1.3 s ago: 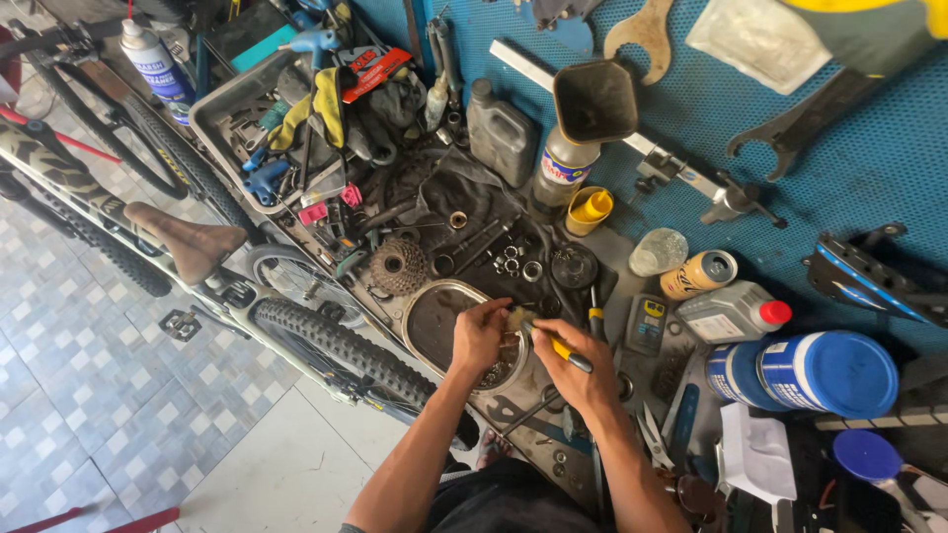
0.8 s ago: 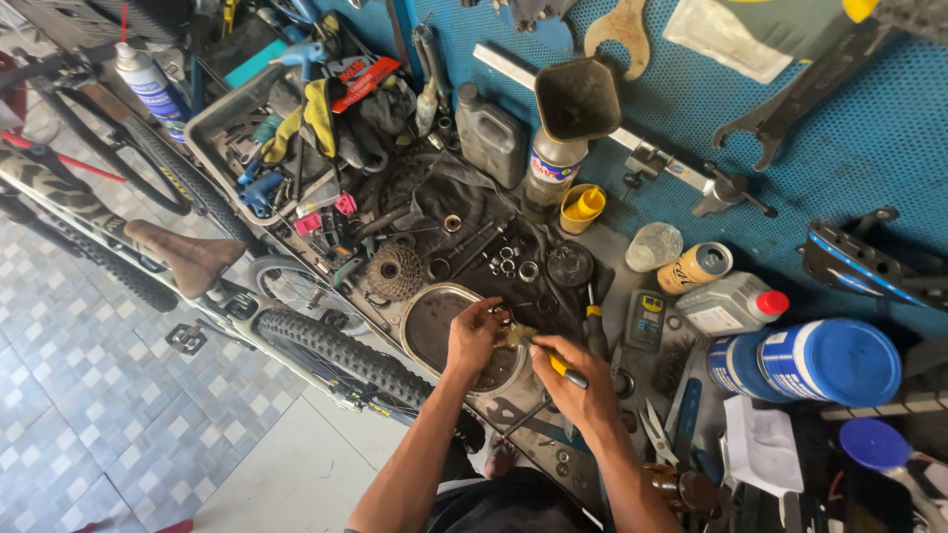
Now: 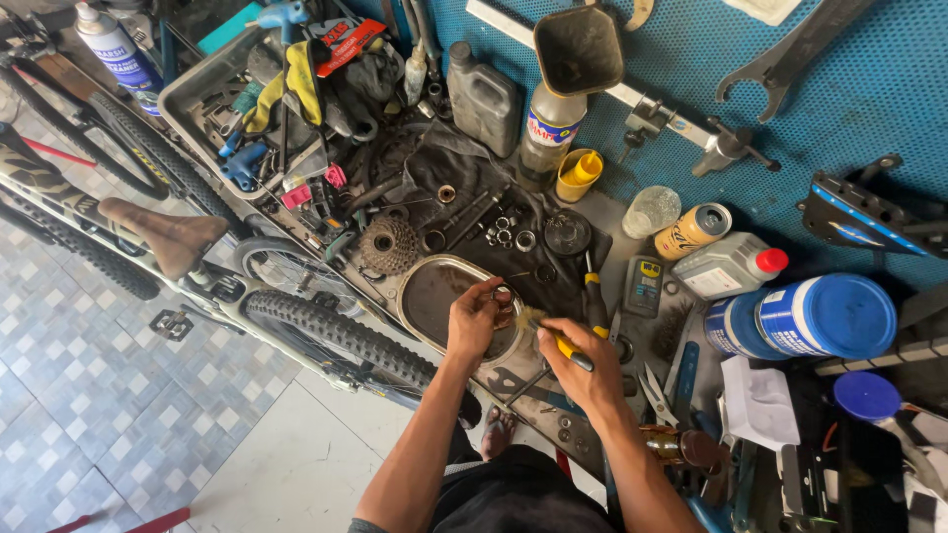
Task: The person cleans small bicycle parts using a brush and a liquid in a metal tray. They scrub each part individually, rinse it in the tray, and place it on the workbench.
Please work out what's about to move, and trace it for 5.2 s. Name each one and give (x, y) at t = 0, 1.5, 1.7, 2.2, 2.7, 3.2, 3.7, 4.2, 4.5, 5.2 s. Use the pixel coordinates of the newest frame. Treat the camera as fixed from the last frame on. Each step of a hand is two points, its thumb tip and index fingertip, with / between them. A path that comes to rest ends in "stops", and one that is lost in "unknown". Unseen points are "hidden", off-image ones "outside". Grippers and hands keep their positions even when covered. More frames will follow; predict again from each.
yellow-handled brush: (560, 342) (463, 303) (466, 302) (466, 301) (474, 273) (483, 275) (467, 290) (470, 288) (485, 306) (488, 312)
small metal bearing ring: (502, 298) (436, 318) (438, 307) (428, 292) (436, 276) (441, 276) (437, 288) (426, 285) (437, 295) (439, 305)
left hand: (493, 302)/(501, 281) (430, 328)/(432, 301) (432, 316)/(434, 291) (432, 296)/(432, 273) (438, 280)/(438, 261) (442, 272)/(442, 259) (438, 287)/(440, 270) (421, 293)/(425, 275) (430, 300)/(435, 280) (426, 298)/(437, 289)
right hand: (542, 333)/(547, 321) (447, 302)/(449, 288) (448, 300)/(452, 286) (444, 298)/(445, 284) (454, 272)/(455, 261) (463, 272)/(464, 261) (447, 285)/(447, 274) (448, 283)/(452, 277) (467, 299)/(470, 294) (466, 308)/(466, 298)

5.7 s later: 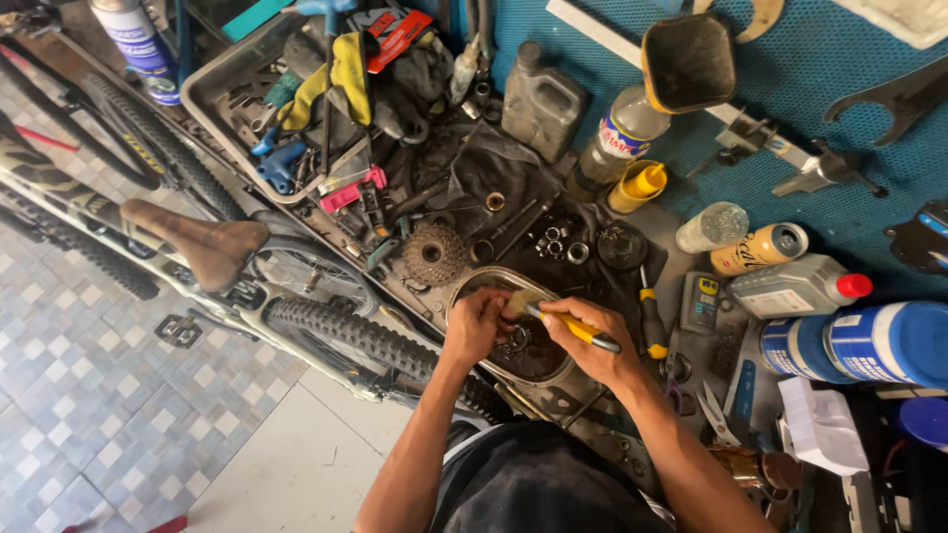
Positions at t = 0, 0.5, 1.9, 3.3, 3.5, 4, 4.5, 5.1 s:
yellow-handled brush: (566, 323) (564, 320) (582, 332) (590, 338) (586, 336) (558, 325) (569, 314) (599, 310)
dark metal hub ring: (481, 252) (481, 252) (481, 252) (483, 237) (496, 240) (492, 306) (497, 306) (524, 301)
left hand: (498, 298)/(509, 295) (501, 310)/(509, 290) (519, 307)/(522, 290) (482, 228)/(482, 215) (501, 246)/(495, 226) (499, 307)/(500, 290) (500, 309)/(491, 303) (521, 308)/(517, 295)
right hand: (549, 318)/(547, 303) (546, 311)/(543, 301) (564, 318)/(564, 311) (576, 332)/(576, 318) (573, 333)/(574, 320) (546, 311)/(539, 300) (550, 306)/(549, 295) (576, 303)/(575, 292)

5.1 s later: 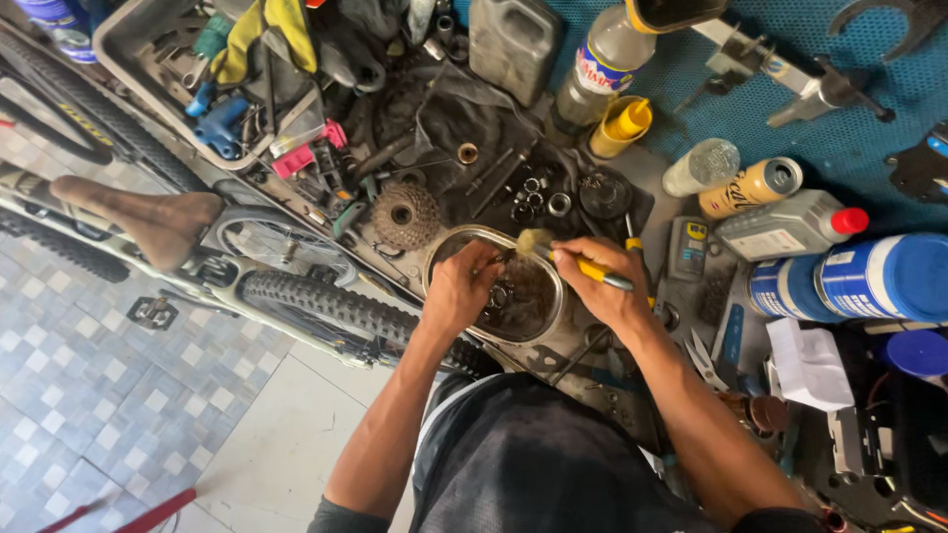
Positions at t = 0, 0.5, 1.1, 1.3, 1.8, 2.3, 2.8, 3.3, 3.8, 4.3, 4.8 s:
yellow-handled brush: (579, 264) (531, 300) (523, 307) (523, 307) (523, 307) (523, 307) (519, 297) (556, 273) (543, 277) (556, 278) (572, 281)
dark metal hub ring: (499, 261) (486, 265) (472, 261) (471, 262) (469, 261) (458, 261) (461, 253) (476, 265) (474, 270) (477, 269) (485, 271)
left hand: (497, 269)/(491, 255) (492, 267)/(484, 254) (477, 263)/(469, 252) (477, 264)/(469, 253) (476, 263)/(467, 252) (467, 260)/(458, 252) (469, 259)/(463, 245) (478, 273)/(474, 257) (481, 274)/(478, 266) (479, 274)/(478, 261) (490, 282)/(489, 268)
right hand: (554, 259)/(552, 247) (525, 306)/(525, 276) (588, 349)/(611, 336) (585, 354)/(607, 335) (577, 324)/(587, 316) (514, 307)/(499, 291) (530, 321)/(516, 304) (530, 267)/(536, 270) (522, 267)/(523, 261) (531, 270)/(534, 265) (548, 268)/(552, 271)

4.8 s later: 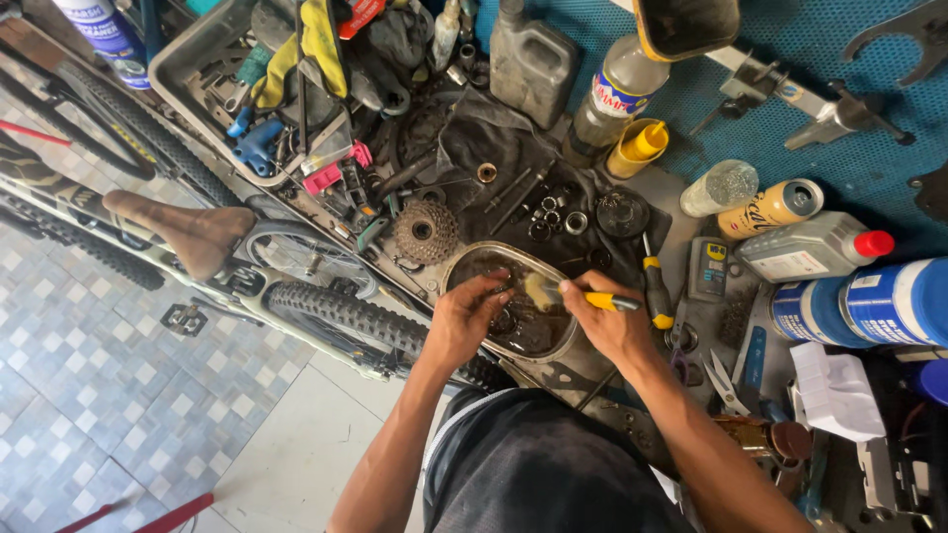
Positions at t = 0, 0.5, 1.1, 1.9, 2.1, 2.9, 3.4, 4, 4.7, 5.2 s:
yellow-handled brush: (588, 299) (582, 293) (581, 287) (567, 300) (566, 303) (557, 314) (560, 309) (580, 318) (575, 299) (581, 304)
right hand: (564, 286)/(568, 289) (553, 284)/(563, 292) (555, 271)/(562, 286) (543, 281)/(557, 290) (543, 281)/(553, 291) (542, 301)/(538, 290) (543, 298)/(539, 287) (561, 312)/(565, 302) (556, 287)/(552, 284) (559, 285)/(555, 277)

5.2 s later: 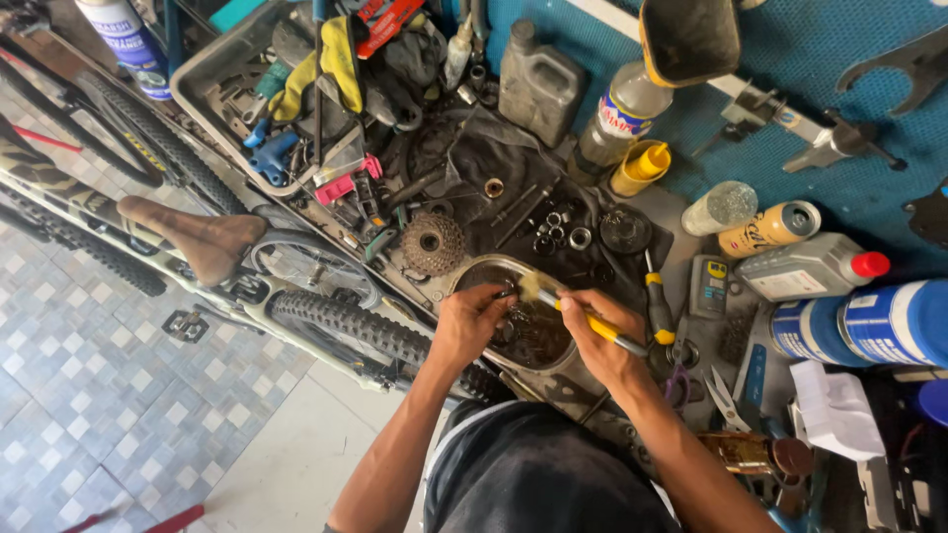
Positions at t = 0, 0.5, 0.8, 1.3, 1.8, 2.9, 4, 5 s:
yellow-handled brush: (585, 317) (582, 323) (594, 315) (575, 313) (580, 311) (566, 319) (578, 337) (561, 327)
left hand: (510, 297)/(510, 286) (513, 297)/(508, 280) (511, 302)/(504, 291) (507, 304)/(507, 295) (510, 304)/(505, 294) (502, 302)/(503, 295) (502, 292)/(508, 277) (513, 288)/(515, 264)
right hand: (564, 298)/(561, 290) (562, 321)/(561, 300) (567, 306)/(572, 301) (551, 305)/(548, 297) (557, 301)/(557, 289) (544, 308)/(541, 297) (562, 337)/(570, 316) (543, 312)/(542, 290)

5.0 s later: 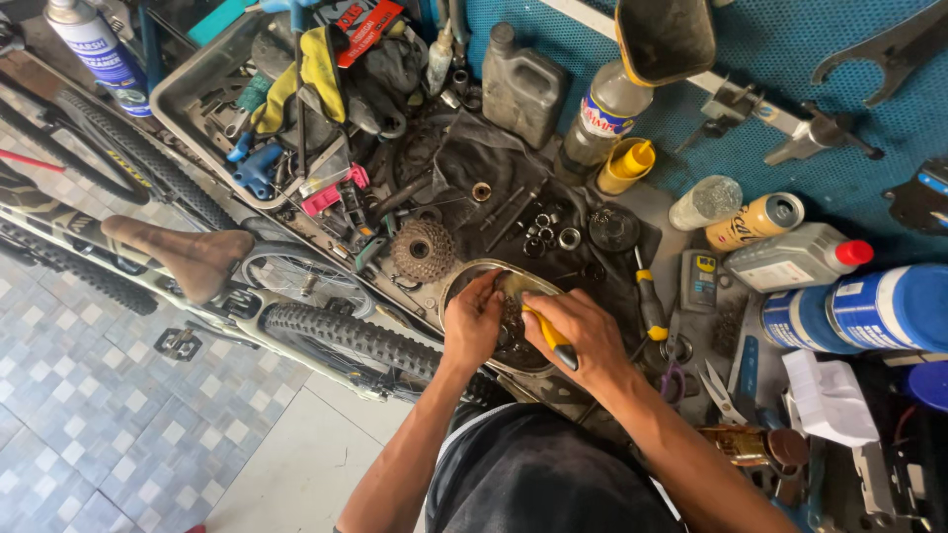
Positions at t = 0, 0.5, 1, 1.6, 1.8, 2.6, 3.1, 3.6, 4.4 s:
yellow-handled brush: (547, 330) (570, 295) (565, 321) (541, 323) (532, 326) (566, 322) (536, 307) (558, 326) (533, 327)
left hand: (499, 293)/(499, 269) (504, 296)/(505, 272) (483, 290)/(480, 268) (489, 295)/(485, 280) (485, 298)/(488, 281) (482, 292)/(490, 275) (492, 297)/(492, 273) (483, 285)/(479, 267) (485, 290)/(490, 281)
right hand: (528, 316)/(526, 294) (548, 283)/(542, 289) (545, 316)/(552, 310) (519, 323)/(520, 302) (515, 333)/(513, 313) (548, 325)/(550, 306) (519, 298)/(530, 299) (540, 331)/(538, 309) (516, 330)/(509, 311)

